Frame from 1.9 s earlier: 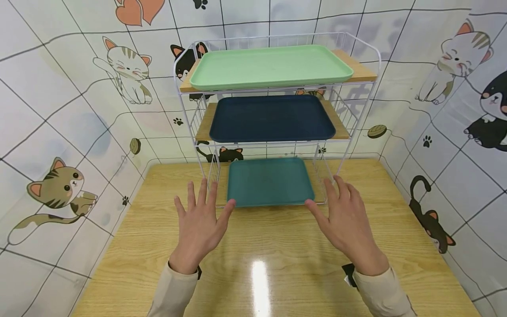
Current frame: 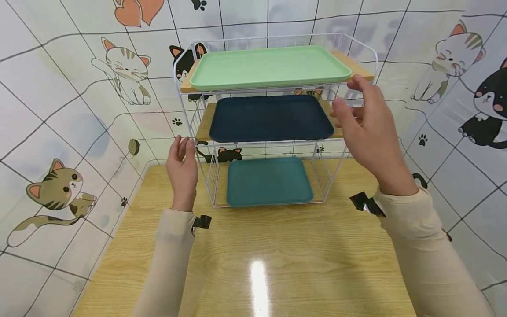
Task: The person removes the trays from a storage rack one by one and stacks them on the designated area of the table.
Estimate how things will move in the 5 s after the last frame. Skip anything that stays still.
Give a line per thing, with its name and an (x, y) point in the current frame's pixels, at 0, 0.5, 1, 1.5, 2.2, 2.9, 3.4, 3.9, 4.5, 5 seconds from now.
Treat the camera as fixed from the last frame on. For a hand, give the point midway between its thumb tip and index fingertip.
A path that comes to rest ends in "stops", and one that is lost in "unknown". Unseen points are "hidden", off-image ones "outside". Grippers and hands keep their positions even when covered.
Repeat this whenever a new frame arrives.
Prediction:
light green tray: (270, 67) (270, 67) (270, 67) (268, 68) (267, 67) (269, 61) (273, 58) (279, 66) (285, 82) (289, 93)
left hand: (188, 138) (195, 135) (201, 136) stops
right hand: (345, 87) (345, 71) (340, 64) (342, 62) (350, 60) (355, 59) (368, 57) (372, 69) (386, 89) (394, 105)

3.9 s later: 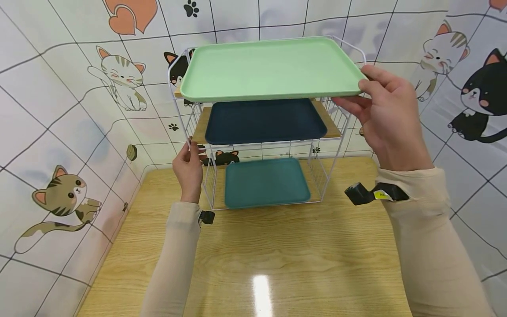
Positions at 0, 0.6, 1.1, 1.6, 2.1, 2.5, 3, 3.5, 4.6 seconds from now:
light green tray: (270, 69) (276, 84) (281, 95) (282, 109) (285, 121) (290, 132) (292, 146) (292, 160) (295, 182)
left hand: (197, 140) (198, 140) (199, 140) (204, 150) (205, 147) (200, 142) stops
right hand: (359, 70) (372, 89) (380, 103) (381, 121) (385, 137) (390, 149) (386, 167) (381, 180) (376, 204)

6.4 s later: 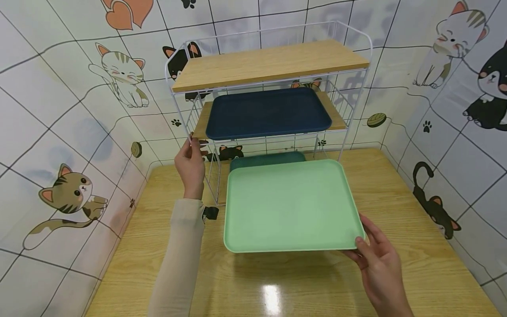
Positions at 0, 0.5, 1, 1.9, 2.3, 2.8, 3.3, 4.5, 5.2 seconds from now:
light green tray: (290, 206) (288, 213) (287, 220) (288, 229) (288, 233) (288, 238) stops
right hand: (361, 226) (354, 231) (351, 237) (350, 246) (348, 250) (347, 257) stops

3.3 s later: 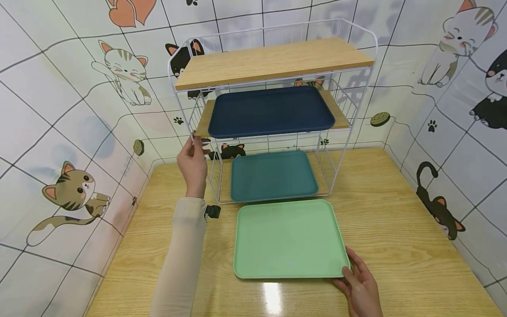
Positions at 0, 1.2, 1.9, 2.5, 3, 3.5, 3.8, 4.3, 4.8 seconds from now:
right hand: (348, 258) (346, 255) (347, 254) (349, 239) (351, 215) (351, 187) (354, 169) (355, 142) (349, 121)

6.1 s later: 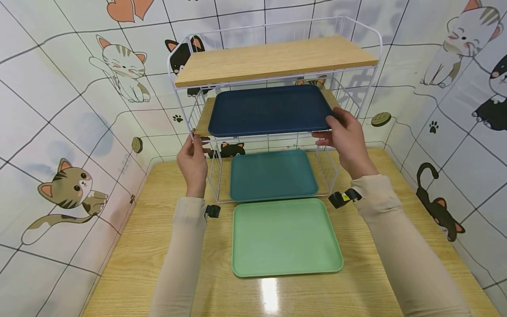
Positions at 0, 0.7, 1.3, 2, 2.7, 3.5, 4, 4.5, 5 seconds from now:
navy blue tray: (271, 110) (272, 110) (276, 112) (278, 114) (281, 122) (287, 137) (292, 145) (295, 155) (295, 166)
right hand: (335, 111) (335, 113) (342, 114) (348, 117) (356, 127) (366, 146) (369, 158) (373, 171) (374, 184)

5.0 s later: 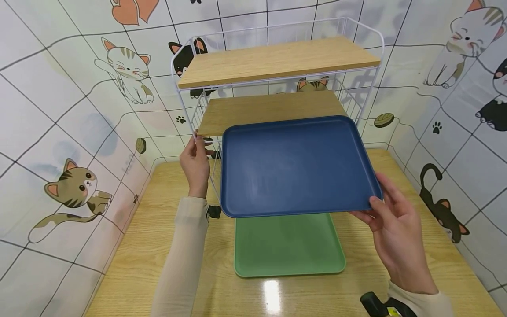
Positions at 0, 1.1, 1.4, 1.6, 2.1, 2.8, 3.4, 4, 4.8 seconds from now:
navy blue tray: (297, 166) (301, 191) (302, 197) (300, 202) (296, 213) (293, 221) (292, 227) (289, 235) (289, 237)
right hand: (375, 184) (378, 212) (376, 218) (373, 223) (362, 230) (354, 235) (350, 240) (348, 247) (348, 250)

